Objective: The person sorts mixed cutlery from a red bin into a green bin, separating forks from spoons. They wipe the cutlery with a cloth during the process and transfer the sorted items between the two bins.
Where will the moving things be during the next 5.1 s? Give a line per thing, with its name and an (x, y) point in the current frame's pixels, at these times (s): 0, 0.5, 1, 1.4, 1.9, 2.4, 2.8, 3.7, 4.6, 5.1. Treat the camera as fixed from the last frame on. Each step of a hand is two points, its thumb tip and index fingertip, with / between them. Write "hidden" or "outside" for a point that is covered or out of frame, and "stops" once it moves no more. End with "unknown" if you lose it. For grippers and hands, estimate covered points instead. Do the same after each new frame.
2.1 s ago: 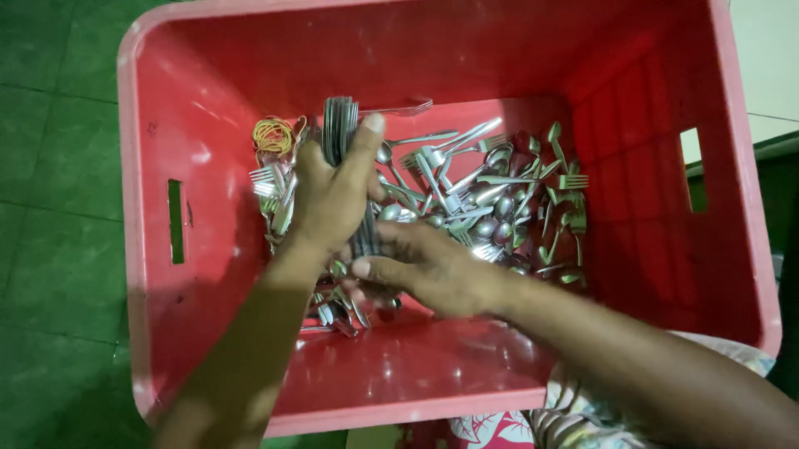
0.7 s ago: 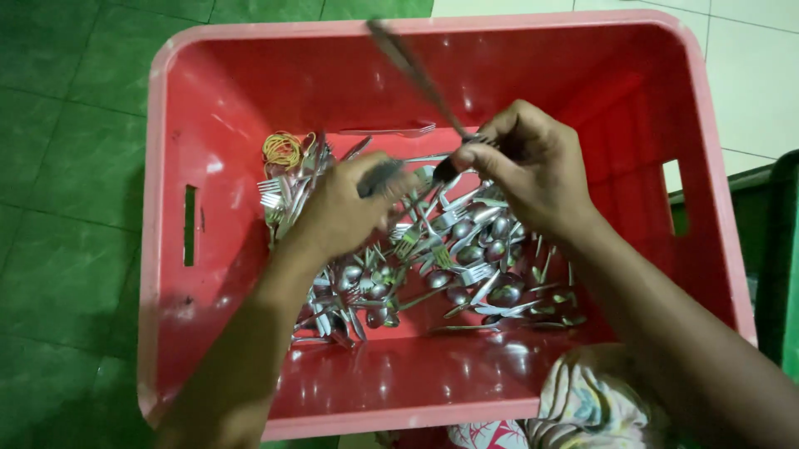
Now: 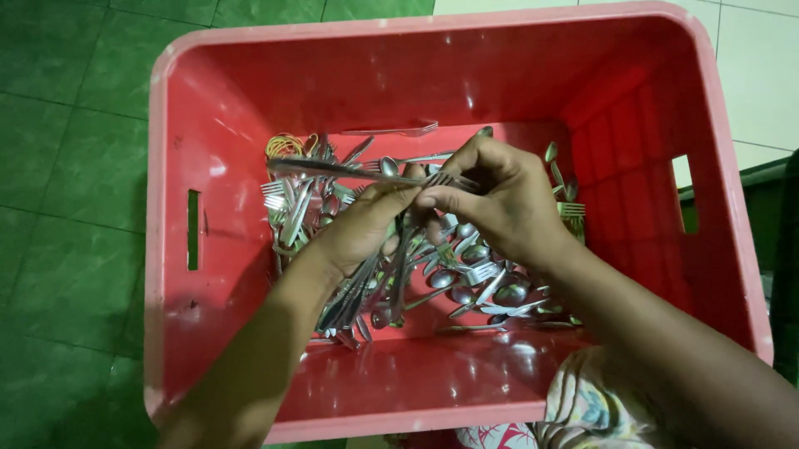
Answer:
thick bundle of metal forks: (368, 262) (368, 239) (383, 244) (369, 214) (371, 198) (369, 228) (267, 145) (277, 144) (294, 147) (298, 143)
single metal fork: (372, 176) (559, 87) (419, 228) hidden hidden hidden hidden hidden hidden hidden
left hand: (426, 174)/(434, 201) (388, 160)/(409, 174) (442, 191)/(436, 203) (385, 152)/(390, 173) (376, 151)/(378, 177) (389, 138)/(383, 170) (290, 105)/(281, 147) (294, 123)/(276, 145) (308, 126)/(287, 149) (311, 130)/(291, 147)
right hand: (405, 202)/(425, 186) (585, 72)/(566, 77) (428, 175)/(437, 168) (398, 216)/(382, 218) (380, 250)/(374, 264) (360, 278)/(363, 298) (425, 253)/(414, 249) (445, 325)/(395, 329) (446, 249)/(431, 246) (428, 205)/(415, 215)

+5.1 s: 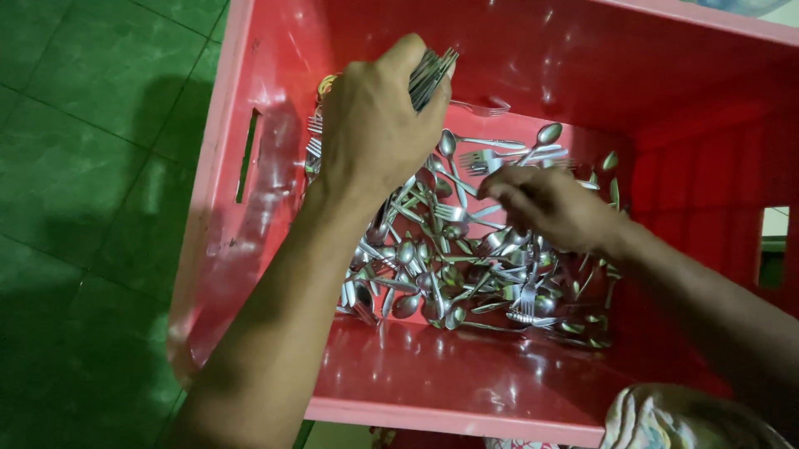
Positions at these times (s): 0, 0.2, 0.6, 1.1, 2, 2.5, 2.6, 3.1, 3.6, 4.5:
thick bundle of metal forks: (422, 90) (423, 92) (426, 92) (427, 87) (450, 117) (453, 124) (452, 124) (459, 123) (461, 121) (461, 130)
small bunch of metal forks: hidden hidden hidden (562, 199) (581, 236) (554, 222) (546, 220) (504, 168) hidden hidden
left hand: (441, 79)/(413, 91) (441, 81)/(413, 97) (444, 84)/(419, 87) (441, 81)/(419, 82) (464, 114)/(443, 116) (457, 129)/(442, 128) (454, 130)/(444, 128) (457, 132)/(448, 126) (462, 129)/(451, 120) (460, 138)/(454, 128)
right hand: (504, 197)/(484, 204) (514, 240)/(513, 244) (503, 201)/(483, 203) (561, 130)/(548, 133) (573, 257)/(557, 239) (525, 267)/(478, 271) (524, 268)/(491, 266) (489, 182)/(493, 160) (484, 242)/(478, 239) (481, 222)/(462, 198)

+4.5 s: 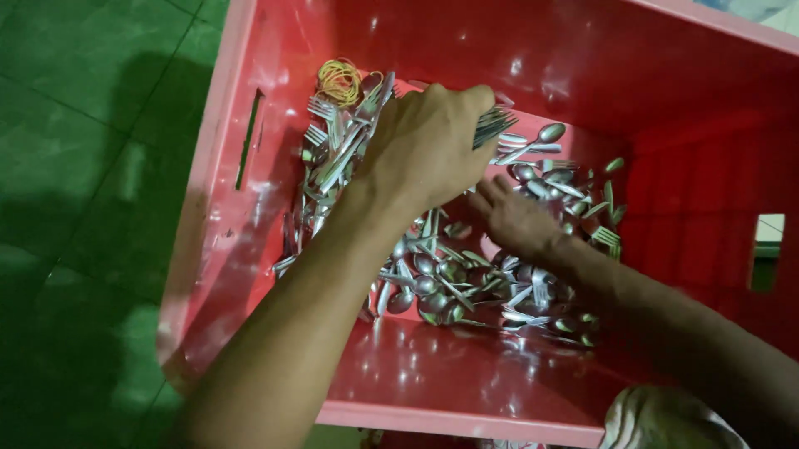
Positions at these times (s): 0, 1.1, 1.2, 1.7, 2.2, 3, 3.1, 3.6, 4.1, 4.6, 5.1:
thick bundle of metal forks: (484, 128) (469, 130) (473, 131) (471, 133) (461, 122) (724, 252) outside outside (770, 252) (743, 203) outside
left hand: (482, 137)/(476, 126) (479, 140)/(456, 140) (476, 139)/(461, 136) (479, 142)/(460, 142) (474, 128)/(451, 130) outside/(765, 238) outside outside (785, 236)/(761, 184) (756, 117)/(752, 111) outside
right hand: (486, 224)/(468, 199) (494, 166)/(497, 147) (494, 157)/(499, 131) (465, 138)/(468, 125) (500, 145)/(517, 144) outside outside outside outside outside outside/(793, 238)

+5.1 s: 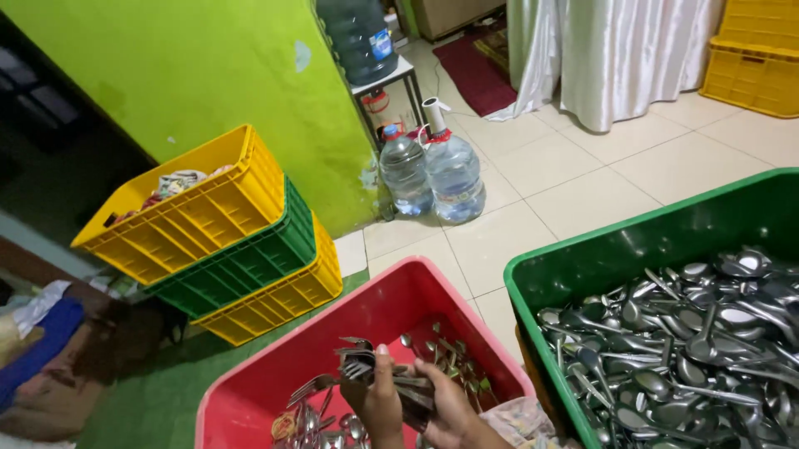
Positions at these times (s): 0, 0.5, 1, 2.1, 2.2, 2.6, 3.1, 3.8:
thick bundle of metal forks: (385, 379) (376, 375) (366, 390) (443, 398) (435, 401) (411, 409) (464, 417) (410, 430)
pale floral cloth: (522, 425) (522, 425) (522, 425) (522, 425) (522, 425) (522, 425) (522, 425) outside
left hand: (378, 353)/(382, 356) (389, 357)/(412, 367) (370, 367)/(391, 388) unknown
right hand: (420, 364)/(402, 373) (426, 364)/(405, 367) (399, 378)/(390, 400) (435, 371)/(426, 343) (421, 385)/(416, 360) (447, 401)/(441, 355) outside (583, 417)/(567, 405)

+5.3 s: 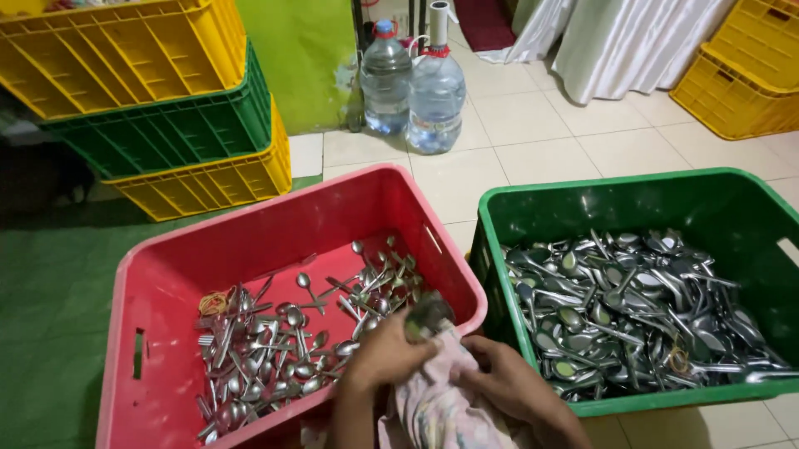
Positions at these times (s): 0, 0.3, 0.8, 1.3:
thick bundle of metal forks: (424, 321) (415, 307) (367, 303) (439, 321)
pale floral cloth: (443, 399) (462, 379) (448, 377) (468, 405)
left hand: (430, 349)/(426, 326) (437, 333)/(441, 316) (396, 297)/(403, 292) (465, 353)/(463, 333)
right hand: (457, 377)/(456, 354) (501, 340)/(489, 313) (484, 379)/(498, 359) (519, 364)/(505, 337)

